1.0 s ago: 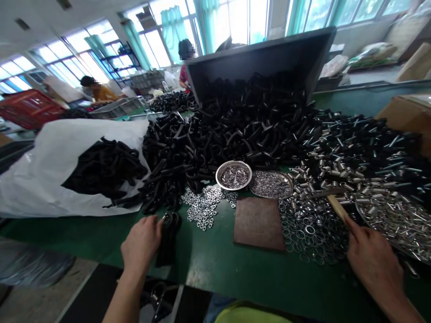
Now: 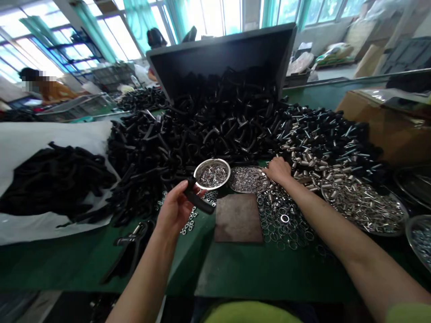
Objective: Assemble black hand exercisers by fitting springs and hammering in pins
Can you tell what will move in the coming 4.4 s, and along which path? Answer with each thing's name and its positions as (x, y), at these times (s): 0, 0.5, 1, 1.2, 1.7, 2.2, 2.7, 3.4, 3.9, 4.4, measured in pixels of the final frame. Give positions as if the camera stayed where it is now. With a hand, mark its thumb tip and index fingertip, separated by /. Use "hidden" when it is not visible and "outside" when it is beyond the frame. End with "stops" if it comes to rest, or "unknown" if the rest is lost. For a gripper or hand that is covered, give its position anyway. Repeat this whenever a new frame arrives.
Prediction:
wooden-handled hammer: (320, 221) (325, 230) stops
black exerciser handle: (199, 199) (192, 217) (200, 226) (207, 240) (220, 252) (229, 253) (238, 254) (233, 251) (235, 241) (229, 244)
silver coil spring: hidden (259, 172) (233, 236) (230, 240) (240, 228) (239, 233) (244, 239) hidden hidden (235, 220)
left hand: (186, 181)/(189, 183) (187, 221)/(192, 217) (211, 230)/(212, 220) (224, 246)/(224, 236) (231, 242)/(231, 239) (242, 243)/(240, 238) (252, 267)/(246, 259) (232, 220)/(245, 240) (244, 233)/(246, 238) (228, 219)/(241, 232)
right hand: (264, 168)/(269, 170) (257, 174)/(258, 170) (229, 240)/(230, 232) (223, 247)/(225, 240) (235, 234)/(234, 228) (236, 237)/(233, 233) (242, 227)/(242, 228) (238, 228)/(237, 231) (244, 233)/(233, 232) (289, 175)/(282, 171)

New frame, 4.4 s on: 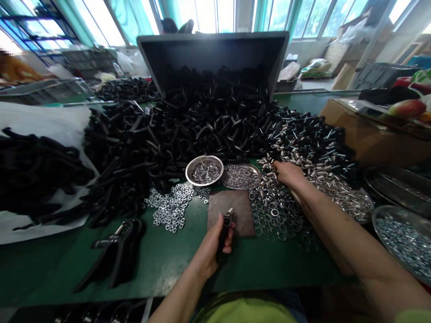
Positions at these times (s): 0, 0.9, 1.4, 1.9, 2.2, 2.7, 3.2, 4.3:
black exerciser handle: (224, 238) (220, 234) (218, 233) (218, 225) (219, 220) (225, 220) stops
silver coil spring: (230, 214) (209, 211) (209, 209) (214, 204) (226, 204) (232, 206) stops
left hand: (223, 213)/(235, 226) (215, 217)/(218, 220) (216, 217)/(218, 219) (220, 215)/(212, 212) (232, 226)/(219, 210) (235, 230)/(225, 211) (234, 231)/(225, 212) (234, 230)/(229, 206)
right hand: (279, 172)/(273, 169) (225, 218)/(232, 219) (227, 222)/(225, 219) (228, 215)/(227, 215) (225, 198)/(226, 204) (209, 171)/(210, 173) (227, 197)/(224, 199) (233, 174)/(234, 175)

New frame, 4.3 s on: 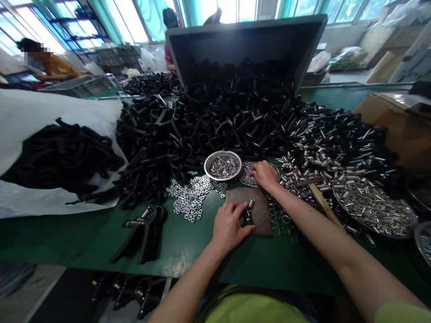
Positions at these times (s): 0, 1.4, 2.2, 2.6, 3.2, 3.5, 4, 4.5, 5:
wooden-handled hammer: (331, 215) (331, 215) (336, 222) (287, 220) (281, 223) (292, 218) (303, 216) (337, 233) (337, 233)
black exerciser handle: (245, 217) (238, 205) (242, 217) (242, 217) (241, 218) (231, 215) (229, 214) (253, 214) (266, 230)
silver coil spring: (251, 204) (246, 194) (252, 205) (251, 206) (251, 207) (245, 204) (243, 206) (263, 195) (263, 199)
black-knobbed adjustment screw: (249, 221) (243, 205) (247, 220) (248, 221) (247, 223) hidden hidden hidden hidden
left hand: (252, 227)/(248, 203) (247, 213)/(244, 197) (251, 229)/(242, 210) (251, 229)/(242, 210) (246, 228)/(240, 210) (232, 216)/(233, 216) (229, 216)/(230, 214) (252, 220)/(251, 209) (175, 163)/(173, 166)
right hand: (251, 172)/(252, 172) (251, 205)/(248, 205) (327, 213)/(331, 205) (292, 227)/(282, 205) (283, 227)/(273, 210) (298, 232)/(289, 207) (304, 221)/(298, 202) (267, 208)/(263, 193) (258, 206)/(260, 208)

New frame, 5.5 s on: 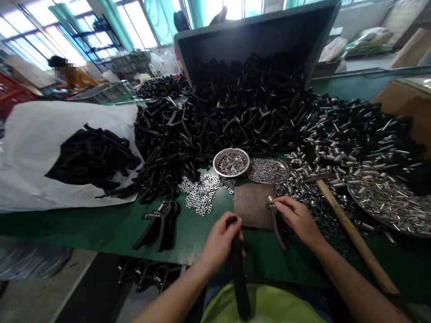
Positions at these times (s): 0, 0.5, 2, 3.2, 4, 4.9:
wooden-handled hammer: (350, 230) (350, 230) (350, 230) (350, 230) (350, 230) (297, 196)
black exerciser handle: (278, 229) (272, 249) (263, 239) (259, 230) (259, 233) (260, 234)
black hooked exerciser handle: (238, 265) (246, 227) (247, 219) (241, 220) (244, 213) (244, 213)
silver coil spring: (271, 199) (266, 206) (258, 207) (254, 203) hidden (255, 203)
black-knobbed adjustment screw: hidden (268, 225) hidden (267, 215) hidden (267, 217)
left hand: (240, 217)/(238, 224) (276, 233)/(255, 206) (266, 231)/(253, 200) (233, 174)/(230, 178) (250, 208)/(249, 210) (245, 222)/(253, 209)
right hand: (276, 203)/(271, 205) (275, 218)/(268, 220) (254, 212)/(258, 215) (243, 170)/(242, 171) (249, 199)/(246, 197) (297, 198)/(289, 183)

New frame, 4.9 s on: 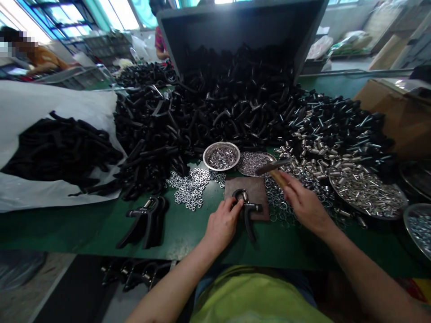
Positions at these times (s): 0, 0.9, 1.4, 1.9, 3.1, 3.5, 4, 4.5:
wooden-handled hammer: (286, 186) (274, 213) (323, 190) (328, 196) (328, 196) (328, 196) (328, 196) (326, 204)
black exerciser handle: (250, 224) (249, 223) (227, 211) (233, 213) (234, 212) (234, 213) (234, 211) (233, 216)
black hooked exerciser handle: (235, 205) (233, 208) (246, 209) (251, 215) stops
black-knobbed adjustment screw: (257, 208) (255, 207) (228, 196) hidden hidden hidden hidden hidden
left hand: (236, 214)/(244, 201) (234, 213)/(235, 204) (250, 216)/(248, 205) (248, 174)/(251, 171) (238, 200)/(234, 200) (237, 201)/(234, 201) (245, 202)/(245, 201) (246, 202)/(244, 199)
right hand: (285, 189)/(278, 174) (273, 214)/(263, 198) (311, 187)/(305, 176) (252, 163)/(252, 164) (249, 188)/(249, 188) (246, 189)/(246, 188) (249, 189)/(247, 185) (319, 198)/(321, 187)

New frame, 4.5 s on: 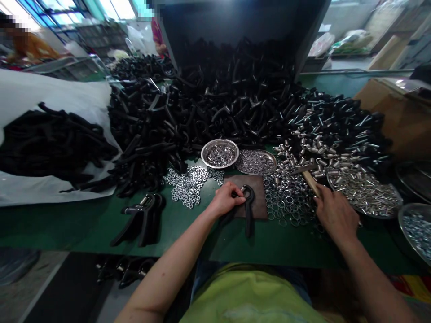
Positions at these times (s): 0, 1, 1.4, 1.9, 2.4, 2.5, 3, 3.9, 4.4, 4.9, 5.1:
wooden-handled hammer: (325, 203) (268, 203) (263, 215) (269, 200) (306, 188) (314, 187) (319, 183) hidden hidden (340, 217) (340, 217)
black exerciser handle: (230, 214) (232, 210) (233, 209) (235, 209) (176, 199) (147, 207) (123, 223) stops
black hooked exerciser handle: (249, 212) (249, 212) (248, 214) (250, 212) (191, 205) (163, 210) (155, 213) (143, 220) stops
silver coil spring: (242, 189) (242, 190) (241, 192) (242, 190) (188, 183) (163, 184) (142, 198) stops
black-knobbed adjustment screw: hidden hidden (227, 195) (228, 195) (163, 193) (148, 192) (125, 207) stops
black exerciser handle: hidden hidden hidden hidden hidden hidden (180, 162) (207, 150) (182, 195) (221, 186) (220, 184)
silver coil spring: hidden hidden hidden hidden hidden hidden hidden hidden (277, 166) (279, 189) (268, 195)
left hand: (244, 200)/(242, 198) (242, 203)/(238, 194) (234, 213)/(234, 211) (234, 212)/(234, 210) (187, 204)/(185, 200) (153, 207)/(151, 204) (183, 165)/(183, 159) (204, 144)/(206, 141) (197, 192)/(195, 189) (215, 188)/(220, 186) (215, 187)/(219, 185)
right hand: (317, 197)/(319, 186) (271, 203)/(261, 186) (282, 222)/(267, 201) (278, 209)/(266, 189) (303, 196)/(301, 177) (314, 196)/(314, 177) (313, 193)/(307, 181) (283, 162)/(282, 166) (279, 168)/(275, 167) (279, 185)/(275, 188) (265, 195)/(263, 193)

